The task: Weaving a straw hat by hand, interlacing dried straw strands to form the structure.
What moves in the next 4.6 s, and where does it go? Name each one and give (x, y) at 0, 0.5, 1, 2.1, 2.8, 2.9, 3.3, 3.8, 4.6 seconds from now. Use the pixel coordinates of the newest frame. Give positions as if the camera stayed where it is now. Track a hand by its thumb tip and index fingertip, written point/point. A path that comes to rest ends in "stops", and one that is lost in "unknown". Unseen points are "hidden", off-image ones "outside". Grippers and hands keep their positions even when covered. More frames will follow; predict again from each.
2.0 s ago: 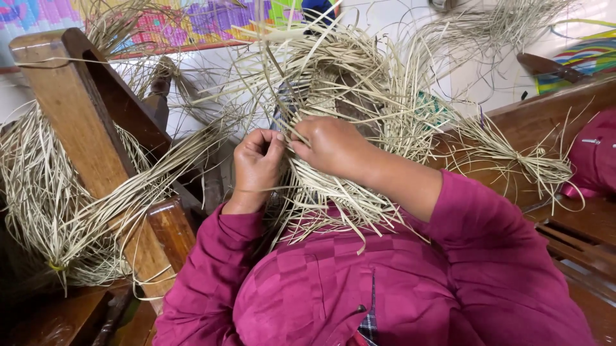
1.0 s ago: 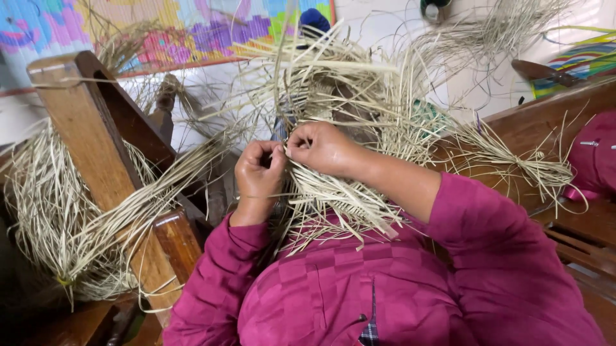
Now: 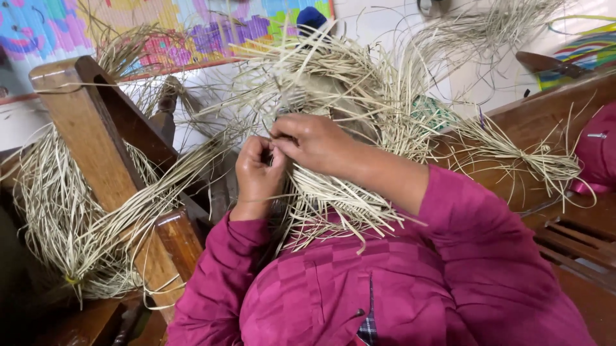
partly woven straw hat: (333, 133) (337, 132) (338, 133) (340, 129) (356, 119) (358, 118) (347, 124) (351, 122) (339, 121)
left hand: (274, 147)/(271, 151) (277, 141)/(276, 149) (281, 140)/(282, 151) (281, 142)/(276, 143) (311, 120)/(300, 127) (303, 115)/(296, 120) (296, 113)/(293, 117) (297, 126)/(292, 132) (306, 116)/(299, 120)
right hand: (274, 148)/(273, 141) (295, 158)/(291, 159) (295, 156)/(301, 156) (300, 154)/(301, 144) (324, 142)/(316, 139) (327, 159)/(312, 148) (327, 123)/(324, 125) (318, 103)/(321, 101) (336, 124)/(337, 114)

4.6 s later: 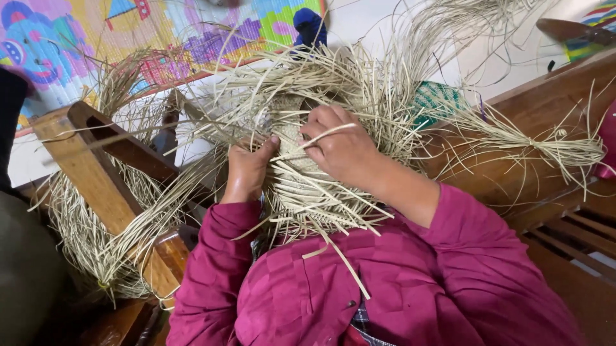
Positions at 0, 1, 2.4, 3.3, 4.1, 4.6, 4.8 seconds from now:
partly woven straw hat: (310, 138) (323, 153) (309, 175) (310, 169) (299, 168) (301, 175) (303, 173)
left hand: (279, 135)/(274, 139) (281, 152)/(275, 154) (225, 195)/(241, 188) (271, 173)/(262, 171) (274, 178)/(274, 178) (272, 174)/(275, 183) (239, 170)/(252, 175)
right hand: (303, 144)/(305, 134) (346, 130)/(342, 133) (306, 234)/(306, 228) (331, 240)/(319, 237) (268, 184)/(266, 179) (258, 222)/(250, 219) (261, 249)/(246, 251)

